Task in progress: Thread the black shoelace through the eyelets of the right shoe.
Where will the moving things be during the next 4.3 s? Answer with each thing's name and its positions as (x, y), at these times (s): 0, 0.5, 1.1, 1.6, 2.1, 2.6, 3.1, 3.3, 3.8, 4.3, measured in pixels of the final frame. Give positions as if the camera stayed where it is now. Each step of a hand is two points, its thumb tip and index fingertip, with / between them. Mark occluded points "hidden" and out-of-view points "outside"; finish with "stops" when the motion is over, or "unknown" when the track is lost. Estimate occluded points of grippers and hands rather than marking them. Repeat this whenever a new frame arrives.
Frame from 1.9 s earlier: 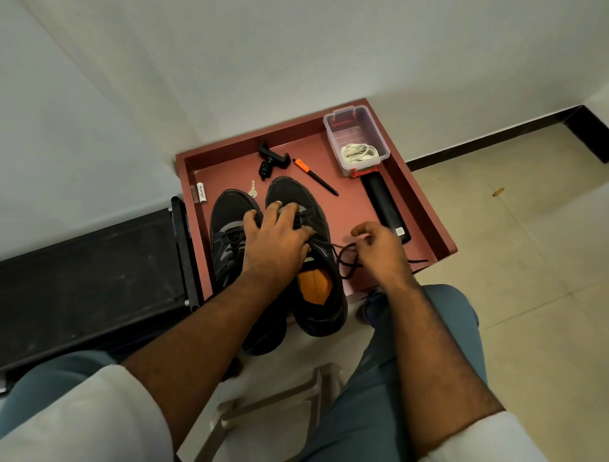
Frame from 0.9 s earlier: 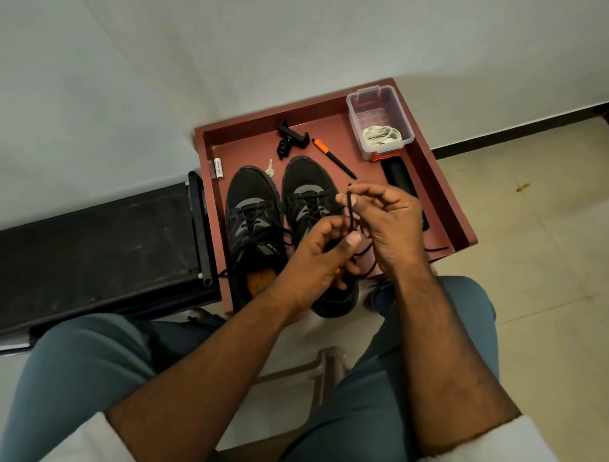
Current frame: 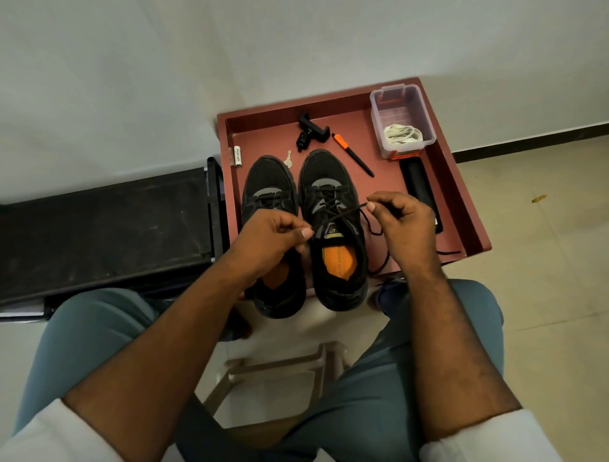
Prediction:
black shoelace: (338, 215) (326, 215) (328, 217) (326, 213) (311, 214) (323, 208) (296, 215) (323, 210) (322, 210) (339, 213)
left hand: (307, 228)/(313, 230) (310, 214)/(313, 194) (326, 221)/(324, 220) (312, 211)/(318, 215) (256, 198)/(261, 186) (311, 206)/(312, 198) (224, 204)/(218, 191) (308, 212)/(310, 199) (293, 194)/(300, 212) (329, 211)/(330, 180)
right hand: (371, 205)/(370, 195) (332, 219)/(329, 204) (333, 224)/(332, 218) (325, 221)/(325, 217) (336, 226)/(333, 214) (345, 231)/(364, 216) (349, 229)/(355, 222) (347, 230)/(353, 206) (349, 227)/(357, 216) (352, 227)/(356, 221)

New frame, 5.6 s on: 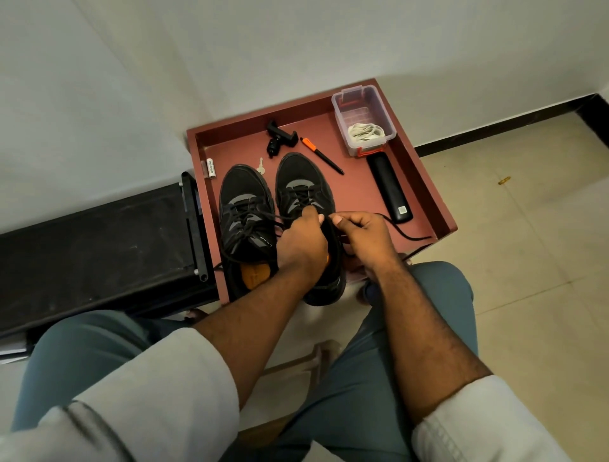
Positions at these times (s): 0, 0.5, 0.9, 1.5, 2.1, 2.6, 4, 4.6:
black shoelace: (322, 214) (321, 214) (349, 215) (346, 213) (341, 222) (339, 226) (293, 230) (298, 224)
left hand: (318, 212)/(314, 219) (311, 206)/(316, 223) (307, 222)/(304, 212) (311, 228)/(323, 203) (312, 225)/(318, 198) (306, 223)/(304, 203) (288, 237)/(293, 246) (295, 237)/(298, 234)
right hand: (337, 217)/(329, 216) (330, 216)/(323, 216) (435, 209)/(431, 204) (420, 208)/(420, 197) (360, 218)/(350, 214) (347, 234)/(342, 240) (292, 248)/(282, 227) (301, 231)/(301, 225)

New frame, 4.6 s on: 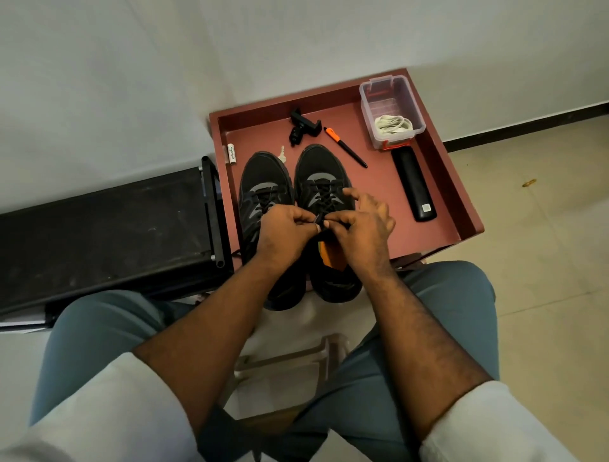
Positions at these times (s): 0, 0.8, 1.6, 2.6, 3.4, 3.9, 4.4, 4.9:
black shoelace: (322, 215) (303, 213) (308, 217) (335, 202) (333, 130) (342, 132) (329, 118) (326, 125)
left hand: (319, 228)/(322, 225) (188, 210)/(187, 198) (258, 210)/(257, 204) (306, 191)/(306, 194) outside outside outside outside
right hand: (324, 222)/(324, 216) (326, 226)/(328, 218) (347, 227)/(351, 214) (372, 184)/(377, 173) outside outside outside outside

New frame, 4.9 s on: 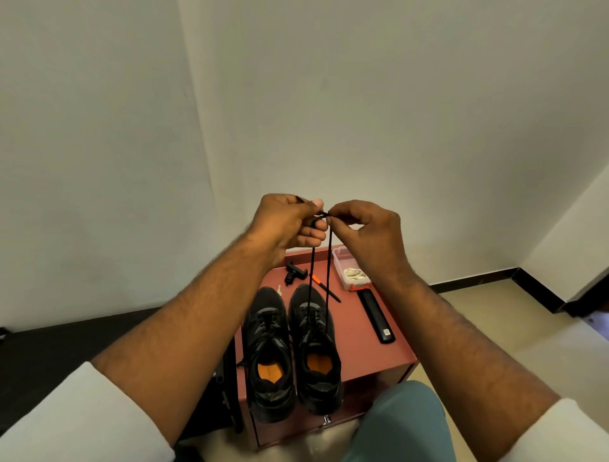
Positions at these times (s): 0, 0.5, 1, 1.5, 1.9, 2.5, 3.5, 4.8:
black shoelace: (322, 262) (325, 268) (318, 295) (312, 315) (313, 319) (315, 325) (322, 323) (321, 315)
left hand: (321, 204)/(321, 211) (330, 232)/(323, 248) (245, 301)/(235, 313) (282, 318)/(291, 303) (282, 316)/(286, 319) (302, 334)/(303, 336) (304, 311)/(309, 313) (316, 313)/(311, 303)
right hand: (333, 214)/(329, 208) (330, 239)/(323, 245) (392, 284)/(388, 282) (342, 330)/(328, 315) (350, 324)/(344, 323) (335, 331)/(328, 329) (343, 314)/(332, 320) (324, 312)/(326, 298)

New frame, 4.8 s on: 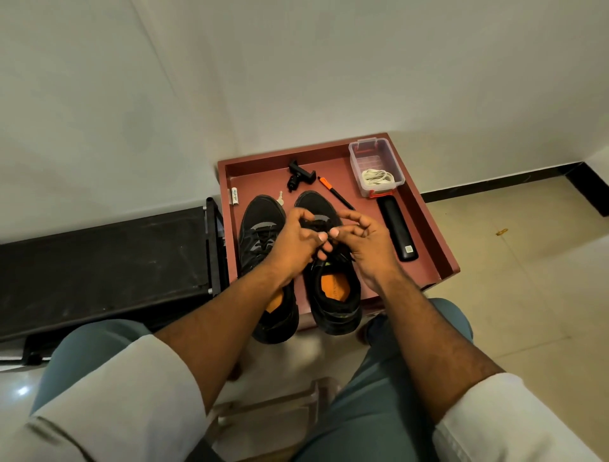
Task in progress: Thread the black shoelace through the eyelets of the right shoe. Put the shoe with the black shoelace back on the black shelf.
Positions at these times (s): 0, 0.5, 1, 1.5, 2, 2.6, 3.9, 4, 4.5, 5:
black sneaker with orange insole: (328, 262) (328, 262) (328, 262) (328, 262) (328, 262) (327, 262) (325, 259) (326, 260) (313, 239) (59, 187)
black sneaker with orange insole: (266, 266) (266, 266) (266, 266) (266, 266) (266, 266) (266, 266) (266, 264) (266, 266) (251, 254) outside
black shoelace: (328, 238) (329, 244) (322, 241) (340, 242) (332, 252) (334, 254) (295, 258) stops
left hand: (322, 234)/(316, 220) (324, 236)/(325, 233) (306, 236)/(314, 236) (343, 229)/(330, 253) (306, 261)/(296, 266) (330, 264)/(314, 236) (299, 327)/(278, 300) (287, 331)/(278, 301) (251, 324)/(254, 302) outside
right hand: (332, 233)/(336, 215) (330, 240)/(334, 237) (333, 251)/(336, 251) (341, 249)/(351, 242) (363, 250)/(378, 251) (334, 269)/(344, 250) (318, 287)/(318, 272) (308, 319)/(314, 290) (302, 304)/(289, 287) outside

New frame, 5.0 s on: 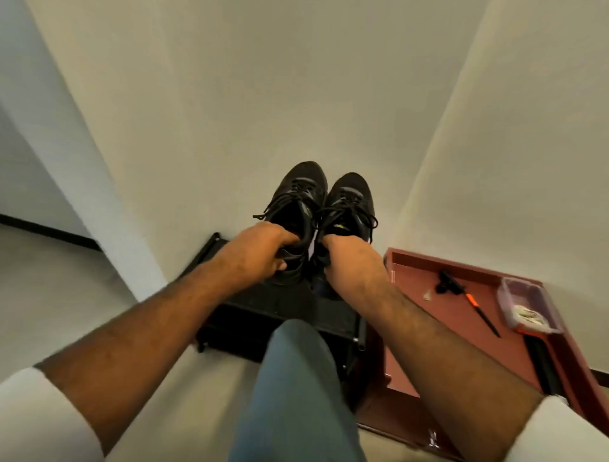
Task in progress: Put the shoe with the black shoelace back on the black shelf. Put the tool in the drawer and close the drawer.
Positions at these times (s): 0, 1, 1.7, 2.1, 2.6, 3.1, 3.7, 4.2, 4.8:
black sneaker with orange insole: (344, 229) (256, 277) (246, 284) (246, 284) (246, 284) (246, 284) (246, 284) (246, 284) hidden
black sneaker with orange insole: (293, 219) (221, 271) (213, 268) (213, 268) hidden hidden hidden hidden hidden
red-brown drawer with metal knob: (428, 410) (428, 410) (428, 410) (428, 410) (428, 410) (457, 431) (470, 455) outside outside
left hand: (280, 268)/(298, 246) (201, 293)/(210, 286) (328, 271)/(328, 257) (432, 332)/(436, 321) (411, 390)/(442, 375) (411, 387)/(442, 377) (414, 438)/(437, 390) (408, 458)/(432, 408) (498, 392)/(499, 360)
right hand: (330, 270)/(323, 252) (230, 295)/(227, 289) (339, 266)/(338, 263) (458, 332)/(456, 322) (473, 451)/(469, 433) (473, 460)/(461, 429) (476, 461)/outside outside (548, 374)/(558, 376)

